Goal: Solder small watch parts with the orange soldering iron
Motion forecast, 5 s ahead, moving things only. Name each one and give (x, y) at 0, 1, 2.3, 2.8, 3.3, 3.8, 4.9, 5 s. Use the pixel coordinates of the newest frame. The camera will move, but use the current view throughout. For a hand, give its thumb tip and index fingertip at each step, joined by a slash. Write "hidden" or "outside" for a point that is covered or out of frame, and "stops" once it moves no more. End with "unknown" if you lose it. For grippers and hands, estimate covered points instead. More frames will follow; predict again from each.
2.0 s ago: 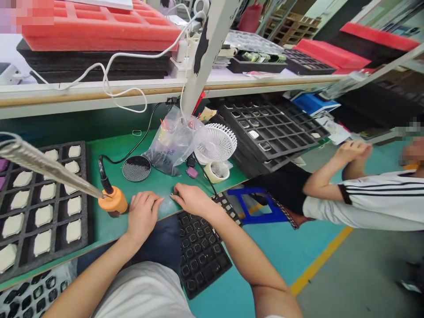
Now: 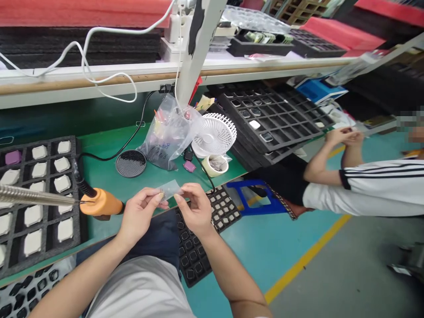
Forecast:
small clear plastic bag: (170, 189) (163, 184) (156, 178) (149, 181) (147, 183) stops
left hand: (163, 194)/(162, 195) (157, 187)/(155, 184) (156, 178)/(154, 172) (146, 178)/(147, 178) (143, 180)/(145, 180) (148, 182)/(153, 182) stops
right hand: (179, 197)/(181, 188) (169, 192)/(168, 187) (160, 179)/(153, 181) (163, 183)/(161, 182) (158, 189)/(158, 187) (158, 191)/(158, 186) (176, 181)/(177, 179) (175, 181)/(176, 179)

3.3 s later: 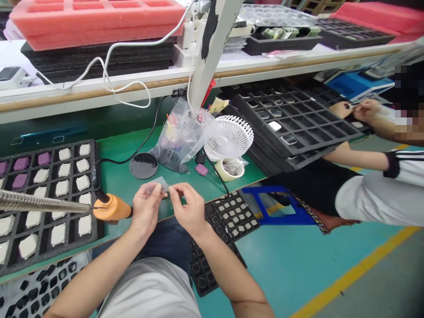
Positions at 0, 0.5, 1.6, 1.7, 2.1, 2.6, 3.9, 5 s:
small clear plastic bag: (159, 185) (164, 188) (160, 188) (161, 188) (158, 190) (157, 192) (236, 167) (231, 166)
left hand: (155, 183)/(157, 183) (160, 185)/(164, 185) (157, 184)/(161, 186) (158, 184)/(162, 186) (155, 186)/(158, 189) (155, 188)/(159, 189) (173, 197)/(169, 197) (183, 194)/(181, 187)
right hand: (170, 192)/(170, 190) (170, 194)/(169, 189) (188, 184)/(189, 183) (187, 185)/(188, 183) (181, 196)/(183, 192) (173, 201)/(173, 194) (250, 170)/(254, 167) (235, 164)/(238, 161)

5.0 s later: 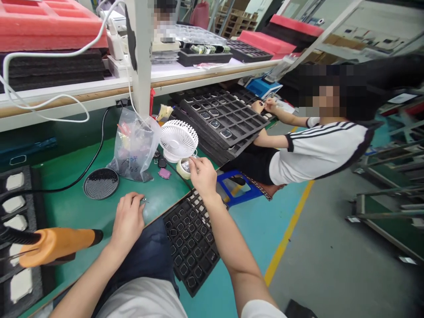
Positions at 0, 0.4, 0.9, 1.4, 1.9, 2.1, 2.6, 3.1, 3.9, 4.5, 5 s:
orange electric screwdriver-like tool: (60, 245) (60, 245) (60, 245) (60, 245) (66, 236) (36, 225) (32, 217) (40, 205) (22, 209) (22, 204) (11, 203)
thin metal screwdriver bit: (144, 201) (145, 202) (139, 218) (135, 219) (124, 220) (125, 226) (118, 233) (117, 224) (113, 222) (110, 222) (106, 217)
left hand: (147, 203)/(144, 197) (146, 203)/(143, 201) (134, 223)/(134, 214) (129, 227)/(131, 217) (101, 240)/(87, 228) (91, 231)/(87, 216) (75, 227)/(82, 210) (77, 203)/(84, 204) (87, 216)/(90, 201) (87, 214)/(92, 197) (91, 220)/(84, 198)
right hand: (187, 164)/(190, 160) (148, 206)/(148, 201) (144, 221)/(144, 218) (141, 223)/(141, 220) (131, 222)/(132, 222) (130, 229)/(130, 228) (128, 236)/(126, 236) (121, 230)/(120, 233) (121, 226)/(123, 231) (118, 225)/(125, 235) (114, 222)/(115, 228)

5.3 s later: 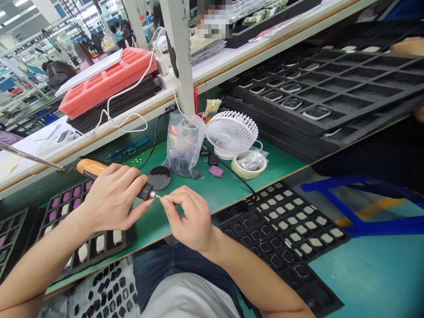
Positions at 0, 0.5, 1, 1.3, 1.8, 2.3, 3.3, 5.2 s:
orange electric screwdriver-like tool: (111, 178) (113, 178) (114, 179) (113, 178) (111, 176) (110, 178) (140, 198) (138, 180)
left hand: (150, 200)/(146, 184) (150, 200)/(147, 184) (152, 201)/(149, 186) (153, 201)/(150, 184) (154, 197)/(164, 182) (157, 195)/(166, 181) (173, 244)/(172, 240) unknown
right hand: (165, 202)/(165, 205) (167, 202)/(166, 205) (165, 205)/(163, 206) (169, 202)/(165, 202) (166, 199)/(164, 196) (174, 194)/(169, 191) (139, 203)/(139, 191) (145, 186)/(152, 177)

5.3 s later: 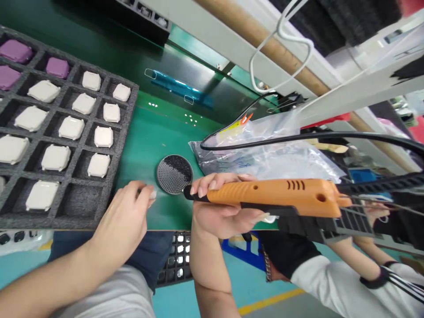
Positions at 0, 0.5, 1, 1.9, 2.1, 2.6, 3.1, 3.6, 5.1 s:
orange electric screwdriver-like tool: (270, 196) (282, 207) (255, 207) (226, 196) (221, 199) (199, 201) (186, 203) (182, 199) (211, 200)
thin metal screwdriver bit: hidden hidden hidden (169, 185) (171, 185) (157, 188) (153, 190) hidden (167, 188)
white watch case: (150, 194) (163, 194) (150, 208) (152, 208) (154, 208) stops
left hand: (145, 200)/(152, 191) (162, 200)/(173, 196) (149, 213)/(155, 204) (148, 213)/(159, 203) (154, 214)/(162, 207) (151, 211)/(161, 209) (149, 210)/(161, 207) (147, 212)/(160, 208) (154, 214)/(163, 208)
right hand: (263, 207)/(241, 177) (273, 212)/(248, 184) (248, 216)/(228, 188) (246, 208)/(217, 184) (233, 205)/(225, 189) (194, 218)/(208, 195) (196, 197)/(176, 209) (195, 196)/(176, 196) (223, 211)/(222, 192)

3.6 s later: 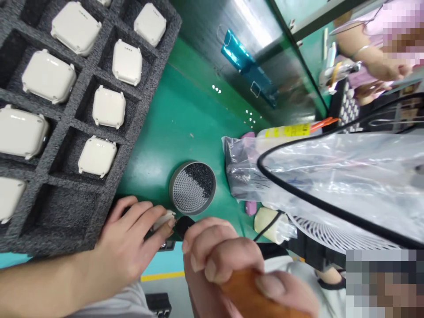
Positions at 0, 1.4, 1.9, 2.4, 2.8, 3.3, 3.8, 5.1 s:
orange electric screwdriver-like tool: (248, 292) (298, 298) (265, 285) (257, 280) (241, 276) (290, 311) outside outside
thin metal screwdriver bit: hidden (196, 219) (178, 217) (176, 214) (172, 214) (181, 227) (172, 243) (181, 259)
left hand: (156, 232)/(172, 224) (164, 234)/(175, 224) (160, 233)/(174, 222) (161, 233)/(173, 223) (162, 232)/(173, 223) (153, 235)/(173, 222) (168, 232)/(173, 231) (164, 239)/(175, 236)
right hand: (276, 293)/(238, 284) outside/(335, 300) (281, 295)/(292, 283) (248, 293)/(266, 284) (272, 300)/(223, 276) outside/(308, 313) outside outside

